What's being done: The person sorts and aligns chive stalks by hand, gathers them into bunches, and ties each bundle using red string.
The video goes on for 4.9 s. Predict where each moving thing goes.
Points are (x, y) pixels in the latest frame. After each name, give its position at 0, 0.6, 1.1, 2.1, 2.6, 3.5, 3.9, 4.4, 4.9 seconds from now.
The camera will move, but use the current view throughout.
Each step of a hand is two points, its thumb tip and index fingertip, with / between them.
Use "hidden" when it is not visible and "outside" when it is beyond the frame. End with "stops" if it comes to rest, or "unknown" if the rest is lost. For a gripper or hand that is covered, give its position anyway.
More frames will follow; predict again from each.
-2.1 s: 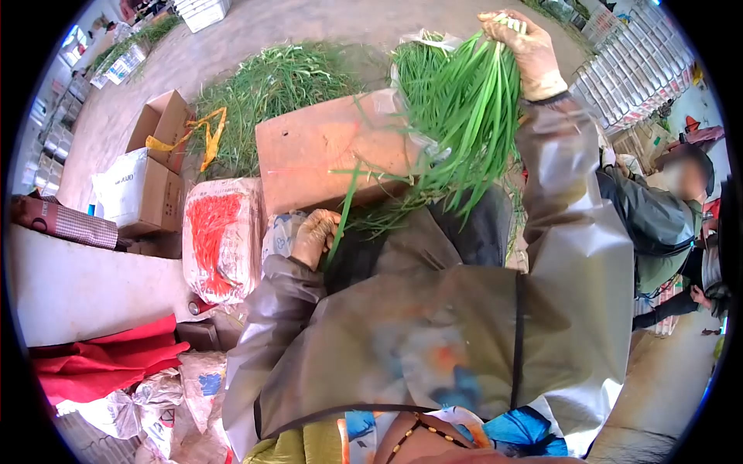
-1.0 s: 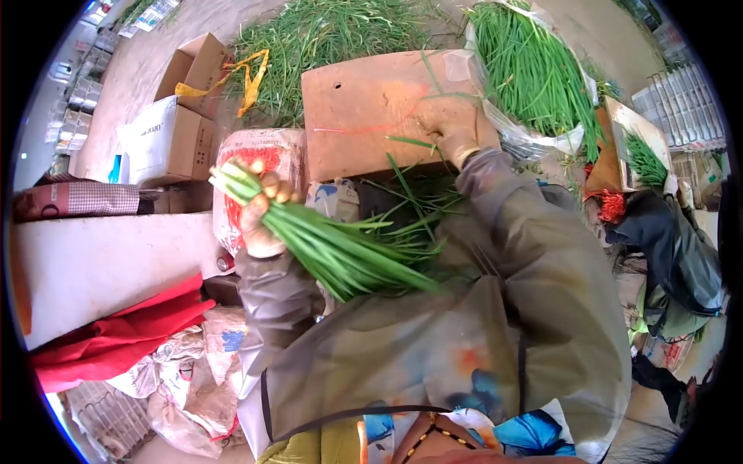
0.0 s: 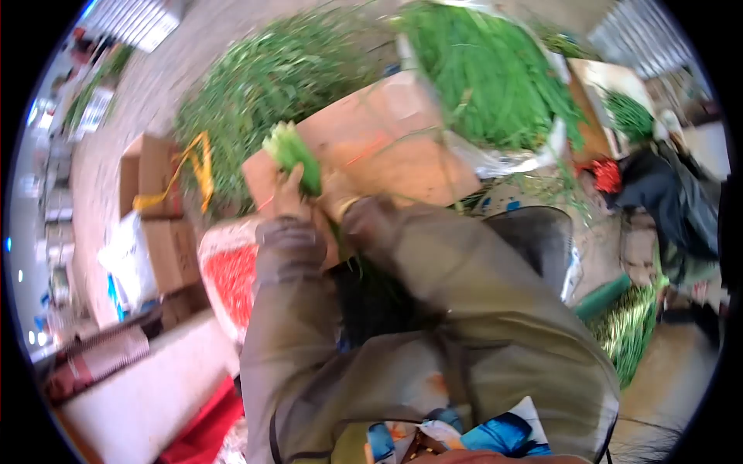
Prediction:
small bunch of chives: (302, 168) (348, 205) (328, 188) stops
thick bunch of long chives: hidden hidden hidden hidden (455, 34) (518, 40) (616, 26) (598, 135) (474, 178)
large heap of unsorted chives: (488, 75) (488, 75) (480, 78) (488, 63) (455, 62) (489, 77) stops
left hand: (299, 169)/(296, 156) (355, 173)/(346, 155) (443, 43)/(445, 38) (518, 98)/(515, 71) (512, 98)/(508, 81) (514, 55)/(504, 35) (499, 81)/(494, 59) (614, 202)/(565, 84) (481, 167)/(495, 156)
right hand: (310, 197)/(323, 168) (496, 49)/(519, 34) (501, 50)/(509, 34) (508, 48)/(519, 12) (453, 24)/(466, 1) (512, 33)/(508, 6) unknown

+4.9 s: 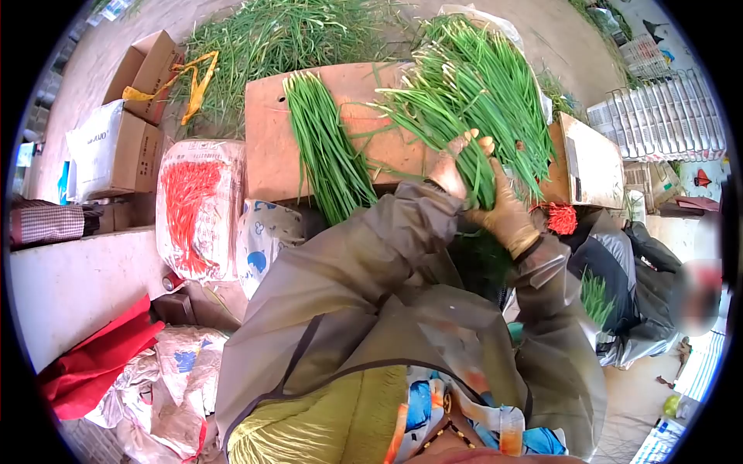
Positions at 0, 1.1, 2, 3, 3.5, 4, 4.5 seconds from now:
thick bunch of long chives: (455, 142) (423, 137) (326, 255) (320, 262) (323, 268) (318, 274) (328, 276)
left hand: (464, 135)/(476, 134) (439, 191)/(437, 167) (320, 335)/(321, 317) (299, 330)/(289, 293) (314, 341)/(305, 292) (315, 346)/(311, 303) (317, 328)/(308, 288)
right hand: (481, 201)/(497, 155) (442, 207)/(438, 177) (371, 230)/(381, 178) (436, 169)/(433, 160) (423, 208)/(417, 198) (395, 230)/(383, 228) (351, 256)/(362, 234)

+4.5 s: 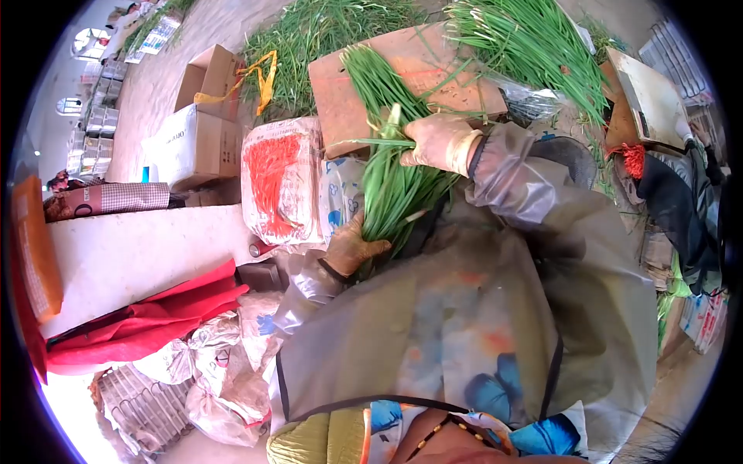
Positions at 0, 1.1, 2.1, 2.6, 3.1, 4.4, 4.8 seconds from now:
thick bunch of long chives: (392, 188) (365, 190) (374, 192) (402, 215) (398, 192) (389, 168) (392, 182)
left hand: (385, 246)/(377, 207) (326, 226)/(333, 187) (348, 227)/(344, 193) (367, 242)/(391, 212) (373, 234)/(382, 198) (357, 209)/(378, 175) (360, 226)/(377, 191)
right hand: (410, 161)/(419, 144) (441, 69)/(427, 49) (428, 131)/(430, 113) (398, 134)/(403, 134) (426, 138)/(423, 133) (488, 108)/(486, 100) (415, 126)/(418, 123)

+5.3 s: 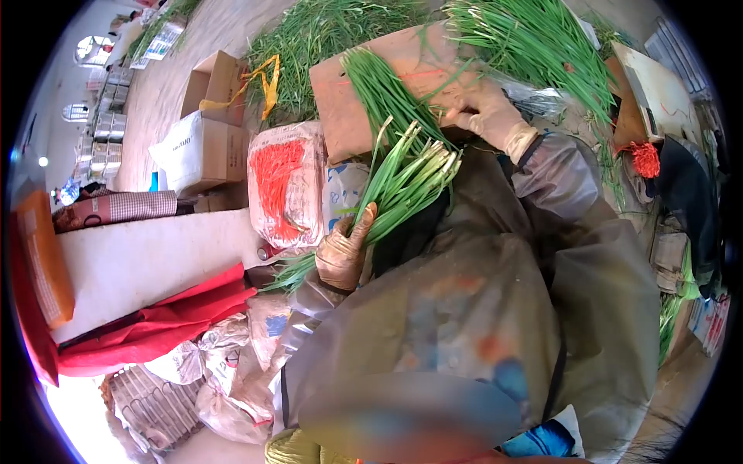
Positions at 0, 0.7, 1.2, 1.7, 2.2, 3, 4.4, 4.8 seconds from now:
thick bunch of long chives: (397, 191) (409, 195) (352, 155) (358, 175) (350, 173) (349, 184) (381, 193) (385, 190)
left hand: (357, 238)/(373, 210) (371, 225)/(390, 189) (354, 209)/(343, 179) (351, 234)/(358, 216) (353, 240)/(359, 219) (361, 251)/(362, 221) (381, 263)/(387, 224) (384, 266)/(391, 221)
right hand: (452, 115)/(457, 111) (459, 137)/(463, 148) (471, 124)/(466, 117) (453, 66)/(449, 56) (414, 162)/(409, 163) (421, 116)/(396, 139) (380, 140)/(381, 132) (395, 141)/(398, 118)

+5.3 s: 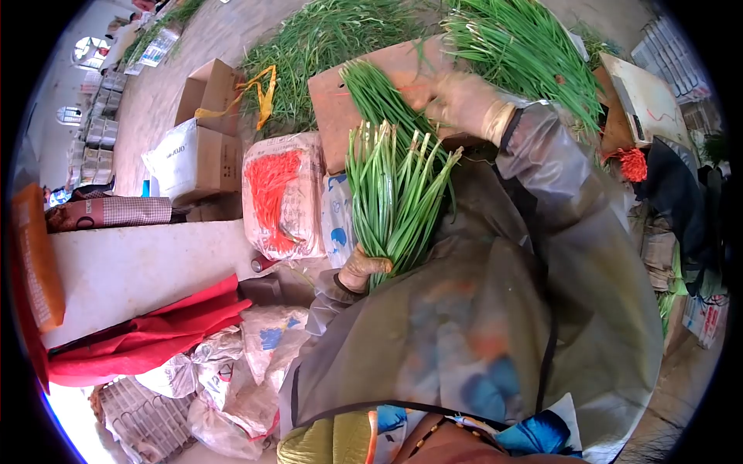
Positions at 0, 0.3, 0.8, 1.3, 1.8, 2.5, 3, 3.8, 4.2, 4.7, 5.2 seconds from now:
thick bunch of long chives: (392, 200) (395, 199) (372, 197) (355, 204) (344, 159) (501, 97) (437, 182) (332, 124) (307, 133) (324, 155) (364, 189)
left hand: (391, 269)/(392, 233) (394, 275)/(397, 227) (355, 276)/(379, 253) (341, 277)/(370, 257) (363, 211)/(364, 186) (359, 173)/(347, 140) (388, 141)/(418, 111) (230, 132)/(235, 126) (196, 188)/(199, 180) (222, 177)/(230, 169) (292, 155)/(306, 150)
right hand: (424, 111)/(423, 99) (410, 148)/(411, 145) (429, 136)/(422, 131) (461, 64)/(460, 65) (399, 174)/(382, 154) (525, 144)/(490, 123) (455, 218)/(454, 159) (494, 62)/(483, 57) (512, 105)/(505, 99) (380, 162)/(383, 134) (412, 79)/(413, 72)

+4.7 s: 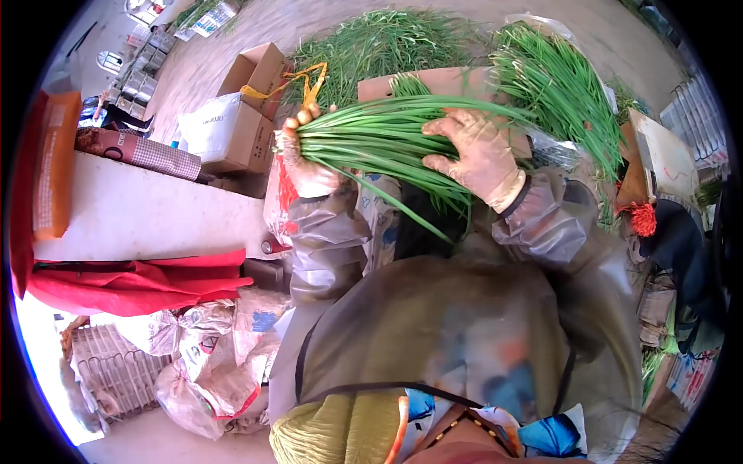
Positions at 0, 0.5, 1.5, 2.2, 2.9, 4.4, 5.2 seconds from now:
thick bunch of long chives: (383, 137) (407, 179) (387, 198) (376, 161) (375, 160) (376, 133) (413, 133)
left hand: (283, 133)/(293, 128) (350, 134)/(362, 133) (304, 157)/(311, 155) (253, 177)/(268, 172) (265, 169)/(279, 169) (243, 152)/(258, 144) (455, 173)/(454, 178)
right hand: (430, 155)/(437, 132) (473, 90)/(475, 85) (533, 127)/(536, 122) (512, 147)/(502, 145) (425, 154)/(425, 139) (499, 155)/(495, 133) (515, 140)/(513, 130)

